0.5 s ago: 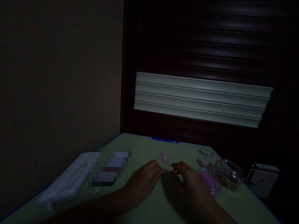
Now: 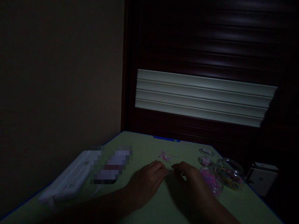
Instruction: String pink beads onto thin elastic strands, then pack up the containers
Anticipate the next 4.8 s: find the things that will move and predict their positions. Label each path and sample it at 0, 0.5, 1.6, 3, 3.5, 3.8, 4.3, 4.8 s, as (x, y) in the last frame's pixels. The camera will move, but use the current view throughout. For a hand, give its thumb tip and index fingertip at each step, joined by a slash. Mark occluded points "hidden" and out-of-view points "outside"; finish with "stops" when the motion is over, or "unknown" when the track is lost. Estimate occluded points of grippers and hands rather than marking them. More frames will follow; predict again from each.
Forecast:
thin pink elastic band: (170, 171) (170, 172) (190, 165) hidden hidden hidden hidden hidden
left hand: (165, 176)/(169, 176) (164, 175)/(168, 176) (166, 176)/(167, 178) (164, 176)/(166, 179) (159, 168)/(160, 172) (157, 162)/(157, 166) (160, 156)/(160, 159) (159, 156)/(160, 159)
right hand: (178, 177)/(169, 173) (177, 175)/(170, 177) (199, 165)/(195, 172) (182, 170)/(182, 177) (178, 181)/(175, 182) stops

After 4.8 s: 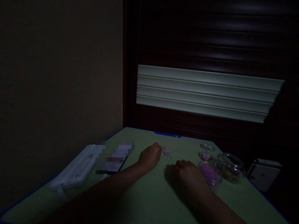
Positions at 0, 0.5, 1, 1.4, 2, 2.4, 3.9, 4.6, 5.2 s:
thin pink elastic band: hidden hidden (160, 150) (160, 150) (175, 158) (175, 159) hidden hidden hidden
left hand: (160, 151)/(161, 154) (159, 152)/(160, 155) (158, 151)/(160, 154) (158, 151)/(160, 153) (169, 161)/(172, 160) (170, 163)/(173, 160) (162, 158)/(166, 158) (157, 152)/(157, 155) (160, 153)/(159, 156)
right hand: (178, 174)/(175, 175) (178, 174)/(176, 175) (179, 173)/(176, 175) (180, 170)/(178, 173) (179, 158)/(174, 159) (180, 162)/(176, 164) (219, 169)/(219, 176) (185, 160)/(183, 165) (180, 167)/(179, 173)

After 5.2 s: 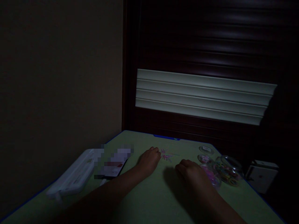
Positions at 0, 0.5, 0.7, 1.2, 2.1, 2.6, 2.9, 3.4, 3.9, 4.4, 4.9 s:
thin pink elastic band: hidden hidden hidden hidden (175, 166) (176, 168) (178, 167) (204, 162) hidden hidden hidden
left hand: (159, 156)/(158, 160) (158, 156)/(159, 159) (156, 156)/(159, 157) (157, 158)/(163, 156) (169, 166)/(172, 165) stops
right hand: (180, 171)/(179, 177) (181, 172)/(179, 177) (181, 170)/(179, 176) (181, 168)/(180, 174) (179, 171)/(175, 165) (182, 171)/(179, 176) (184, 168)/(182, 173) (208, 162)/(209, 170) (211, 164)/(214, 175) (211, 164)/(210, 172) (192, 160)/(188, 160)

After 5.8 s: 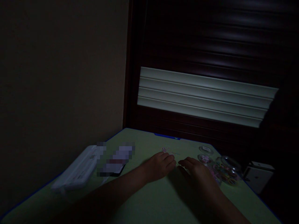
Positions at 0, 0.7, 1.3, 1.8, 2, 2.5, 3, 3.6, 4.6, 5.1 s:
left hand: (171, 165)/(173, 164) (171, 165)/(173, 165) (171, 164)/(173, 164) (171, 164)/(171, 164) (171, 163)/(171, 165) (171, 164)/(171, 165) (163, 156)/(164, 156) (157, 153)/(157, 156) (156, 154)/(158, 156) (160, 155)/(163, 157)
right hand: (183, 167)/(180, 171) (185, 165)/(183, 171) (210, 160)/(206, 163) (218, 170)/(218, 177) (218, 172)/(219, 179) (203, 159)/(199, 161) (181, 170)/(179, 175) (176, 175)/(175, 179) (178, 174)/(176, 178) (183, 165)/(180, 170)

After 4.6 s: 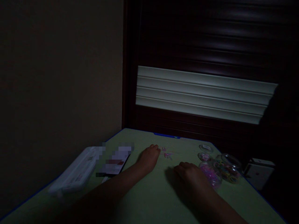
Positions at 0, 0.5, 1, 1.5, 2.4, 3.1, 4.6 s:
thin pink elastic band: hidden hidden (171, 159) (176, 161) (187, 158) (207, 163) hidden
left hand: (156, 154)/(158, 156) (160, 155)/(162, 156) (167, 159)/(170, 158) (169, 162)/(172, 163) (170, 163)/(173, 163) (170, 161)/(172, 163) (167, 158)/(168, 159)
right hand: (178, 173)/(176, 178) (183, 164)/(180, 169) (184, 165)/(179, 160) (183, 165)/(179, 162) (197, 163)/(191, 164) (213, 163)/(212, 172) (196, 162)/(192, 168)

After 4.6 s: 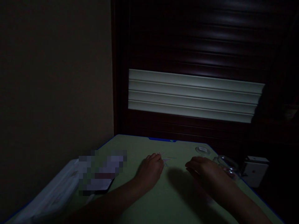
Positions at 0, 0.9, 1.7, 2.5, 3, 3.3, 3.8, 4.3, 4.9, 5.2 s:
thin pink elastic band: hidden hidden hidden (174, 169) (175, 170) (176, 169) (194, 163) hidden hidden hidden
left hand: (163, 164)/(164, 166) (164, 161)/(165, 164) (171, 166)/(172, 166) (171, 168)/(173, 170) (170, 168)/(173, 171) (171, 168)/(173, 170) (172, 169)/(173, 173) (171, 169)/(173, 172) (166, 159)/(167, 163) (159, 156)/(161, 160)
right hand: (193, 168)/(190, 175) (192, 167)/(190, 175) (188, 171)/(182, 170) (180, 174)/(178, 174) (180, 172)/(178, 175) (182, 169)/(182, 175) (200, 163)/(199, 171) (213, 169)/(214, 178) (197, 163)/(190, 163) (181, 175)/(177, 180)

